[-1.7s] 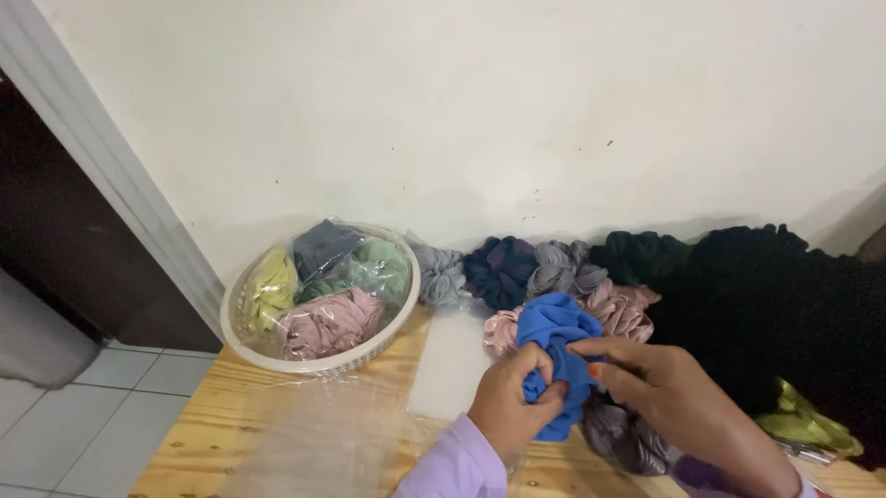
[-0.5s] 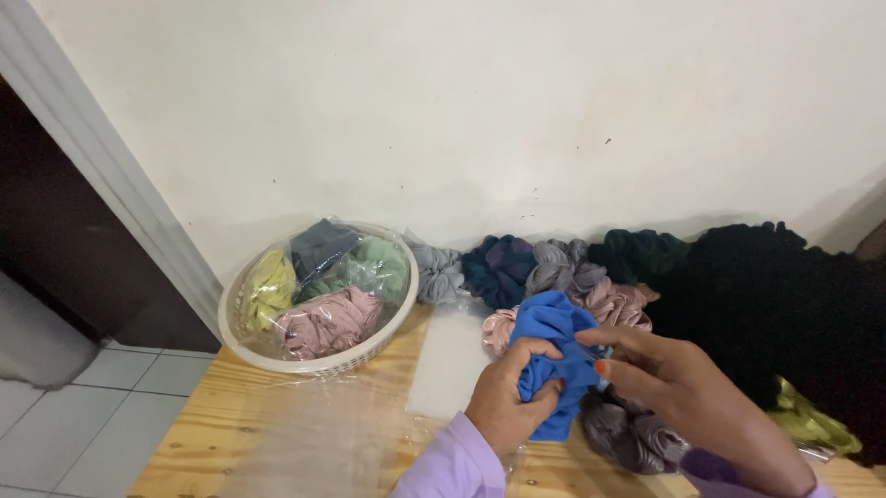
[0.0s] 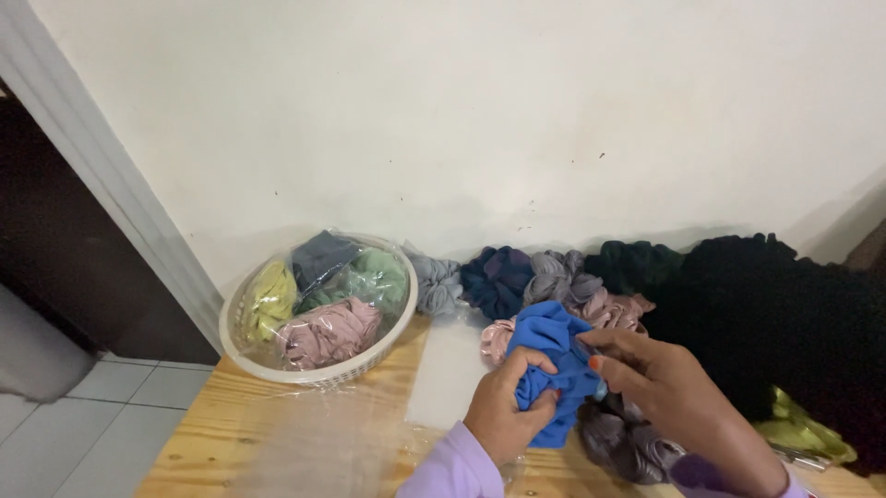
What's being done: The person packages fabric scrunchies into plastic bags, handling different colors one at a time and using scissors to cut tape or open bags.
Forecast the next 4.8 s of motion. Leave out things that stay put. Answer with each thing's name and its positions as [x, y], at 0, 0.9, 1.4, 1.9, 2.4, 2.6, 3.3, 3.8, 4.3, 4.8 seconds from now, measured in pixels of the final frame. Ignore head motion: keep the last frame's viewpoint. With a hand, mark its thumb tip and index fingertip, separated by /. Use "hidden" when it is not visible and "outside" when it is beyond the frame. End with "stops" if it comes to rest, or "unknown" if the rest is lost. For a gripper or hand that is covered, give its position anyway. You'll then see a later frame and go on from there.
blue fabric scrunchie: [551, 365] [538, 335] [533, 332] [541, 339] [539, 340] [537, 340] [548, 339] stops
left hand: [553, 393]/[550, 375] [539, 340]/[522, 341] [534, 331]/[517, 319] [548, 336]/[503, 256] [544, 332]/[526, 287] [541, 330]/[522, 298] [543, 338]/[528, 313] [548, 340]/[535, 319] [542, 332]/[523, 332] [543, 354]/[533, 300]
right hand: [597, 362]/[582, 345] [599, 343]/[579, 306] [585, 325]/[572, 304] [588, 323]/[576, 299] [598, 329]/[579, 302] [596, 334]/[574, 313] [597, 344]/[581, 315] [603, 346]/[582, 316] [604, 348]/[577, 323] [597, 351]/[576, 324]

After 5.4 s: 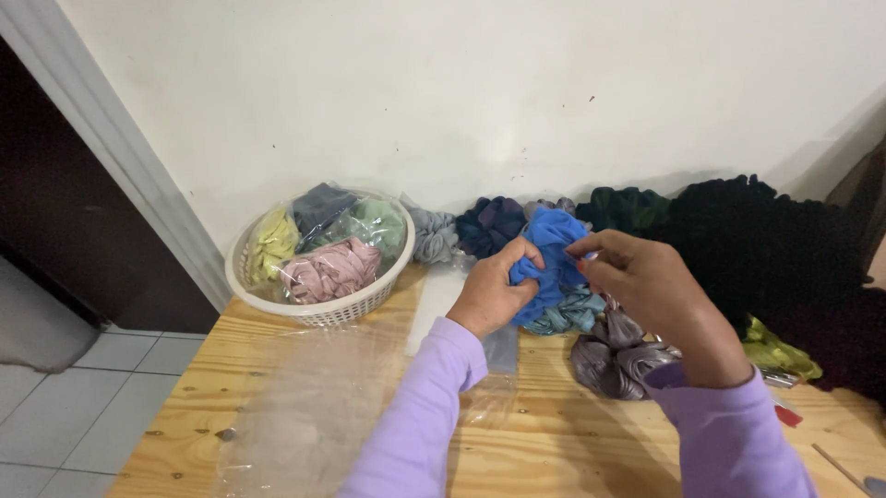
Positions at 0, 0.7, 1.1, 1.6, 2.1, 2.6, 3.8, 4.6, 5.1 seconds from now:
blue fabric scrunchie: [550, 261] [546, 253] [541, 255] [553, 260] [547, 256] [544, 265] [540, 265] [530, 267] [561, 265]
black thread snips: hidden [586, 256] [587, 250] [587, 251] [586, 252] hidden [583, 245] [613, 238] [615, 233]
left hand: [532, 284]/[541, 264] [520, 274]/[527, 266] [522, 271]/[521, 211] [523, 286]/[541, 273] [515, 276]/[524, 271] [532, 257]/[503, 271] [515, 257]/[500, 263] [487, 239]/[497, 252] [480, 232]/[528, 255]
right hand: [595, 270]/[571, 251] [596, 269]/[576, 254] [591, 261]/[571, 245] [589, 260]/[563, 250] [597, 259]/[569, 252] [577, 287]/[548, 276] [598, 250]/[569, 245] [581, 259]/[599, 214] [598, 259]/[595, 232]

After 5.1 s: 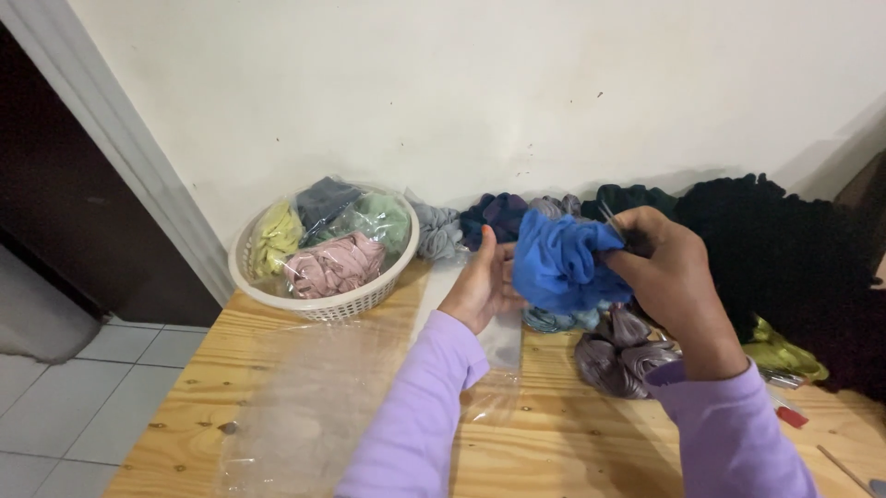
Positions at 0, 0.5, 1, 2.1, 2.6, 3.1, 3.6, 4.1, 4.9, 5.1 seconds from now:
blue fabric scrunchie: [568, 263] [540, 271] [540, 262] [531, 259] [537, 271] [540, 277] [497, 227] [521, 232] [556, 258] [574, 272]
black thread snips: [623, 231] [602, 258] [578, 260] [588, 254] [610, 245] [569, 285] [600, 296] [570, 351] [587, 375] [587, 375]
left hand: [486, 228]/[533, 253] [528, 250]/[524, 234] [528, 248]/[508, 230] [504, 238]/[496, 223] [510, 248]/[502, 236] [518, 244]/[512, 230] [462, 220]/[462, 213] [471, 219]/[475, 217] [520, 229]/[513, 223] [554, 246]/[547, 244]
right hand: [605, 257]/[603, 230] [590, 284]/[589, 257] [578, 275]/[562, 245] [596, 264]/[579, 248] [606, 248]/[596, 246] [570, 298]/[547, 274] [591, 320]/[572, 296] [572, 353]/[548, 340] [605, 275]/[590, 191] [557, 273]/[564, 215]

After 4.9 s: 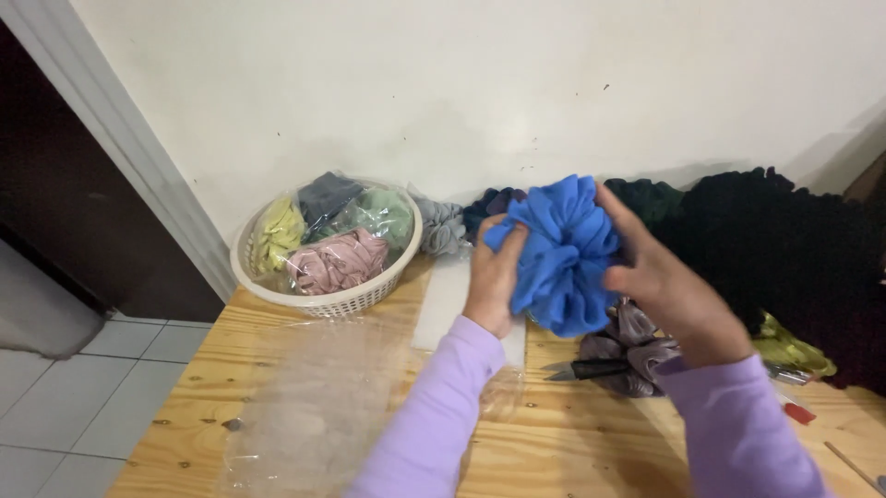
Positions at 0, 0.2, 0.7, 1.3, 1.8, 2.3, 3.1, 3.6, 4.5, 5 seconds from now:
blue fabric scrunchie: [561, 255] [579, 268] [666, 243] [675, 242] [662, 243] [638, 274] [619, 317] [631, 277] [593, 353] [585, 338]
clear plastic bag: [313, 408] [313, 408] [313, 408] [324, 414] [348, 410] [472, 274] [532, 273] [542, 237] [536, 268] [547, 248]
left hand: [523, 224]/[516, 219] [558, 242]/[551, 240] [434, 297]/[421, 270] [327, 443]/[333, 401] [293, 394]/[305, 364] [407, 227]/[461, 224] [489, 237]/[532, 247] [491, 237]/[499, 225] [500, 230]/[488, 262] [519, 241]/[527, 250]
right hand: [611, 273]/[595, 186] [561, 270]/[569, 211] [654, 253]/[673, 183] [666, 250]/[690, 173] [661, 248]/[677, 178] [643, 269]/[627, 210] [603, 287]/[580, 245] [614, 263]/[599, 228] [615, 345]/[583, 319] [608, 341]/[576, 305]

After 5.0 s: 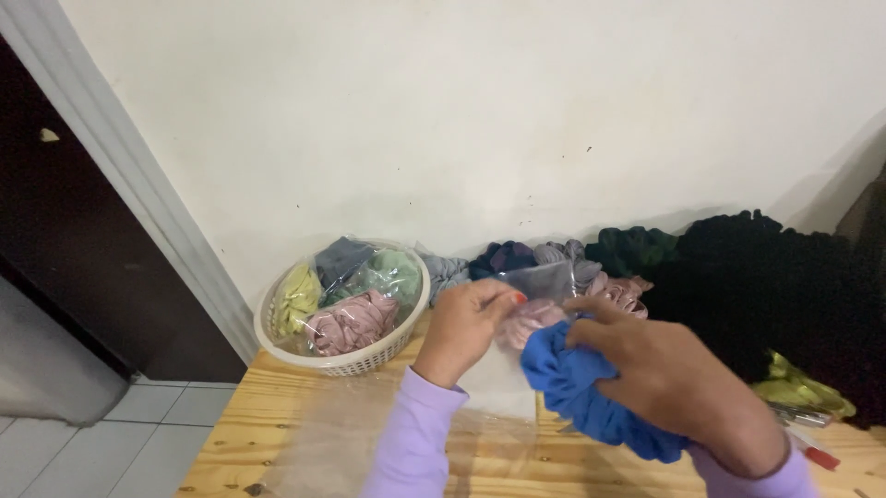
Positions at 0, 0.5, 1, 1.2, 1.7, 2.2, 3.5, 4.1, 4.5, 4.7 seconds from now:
blue fabric scrunchie: [584, 386] [594, 381] [578, 396] [574, 396] [579, 390] [588, 381] [611, 356] [617, 349] [596, 314] [597, 307]
clear plastic bag: [536, 304] [558, 298] [550, 324] [549, 321] [547, 310] [542, 290] [530, 276] [552, 278] [563, 267] [556, 256]
left hand: [515, 295]/[523, 303] [532, 302]/[514, 307] [549, 314]/[550, 312] [534, 322]/[533, 320] [510, 320]/[528, 315] [489, 315]/[520, 256] [584, 351]/[601, 280] [562, 360]/[629, 304] [584, 342]/[645, 311] [581, 342]/[633, 301]
right hand: [606, 388]/[573, 354] [632, 385]/[584, 345] [602, 390]/[565, 360] [593, 395]/[568, 371] [603, 385]/[567, 353] [610, 373]/[570, 340] [607, 328]/[606, 294] [620, 301]/[650, 311] [622, 295]/[638, 303] [614, 290]/[601, 288]

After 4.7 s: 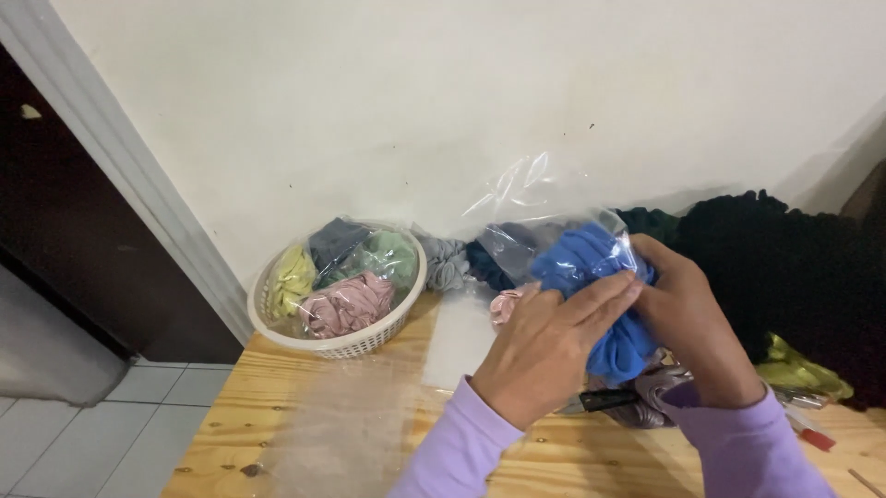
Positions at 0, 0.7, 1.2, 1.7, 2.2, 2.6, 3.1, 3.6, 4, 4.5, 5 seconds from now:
blue fabric scrunchie: [598, 290] [580, 299] [512, 281] [530, 268] [577, 242] [573, 297] [574, 348] [566, 399] [554, 374] [571, 354] [557, 359]
clear plastic bag: [556, 238] [565, 244] [493, 248] [527, 248] [568, 242] [570, 297] [569, 351] [569, 382] [557, 360] [572, 333] [566, 339]
left hand: [581, 327]/[636, 285] [570, 290]/[551, 267] [487, 250]/[499, 249] [555, 278]/[560, 277] [616, 344]/[574, 285] [578, 339]/[549, 281] [594, 350]/[581, 310] [605, 354]/[587, 296] [548, 299]/[573, 289] [567, 338]/[576, 294] [551, 358]/[563, 302]
right hand: [616, 273]/[603, 271] [580, 281]/[598, 265] [535, 343]/[524, 278] [554, 294]/[538, 262] [621, 242]/[602, 224] [593, 273]/[581, 262] [597, 313]/[573, 306] [579, 345]/[552, 330] [605, 368]/[574, 325] [590, 303]/[605, 312] [610, 362]/[590, 347]

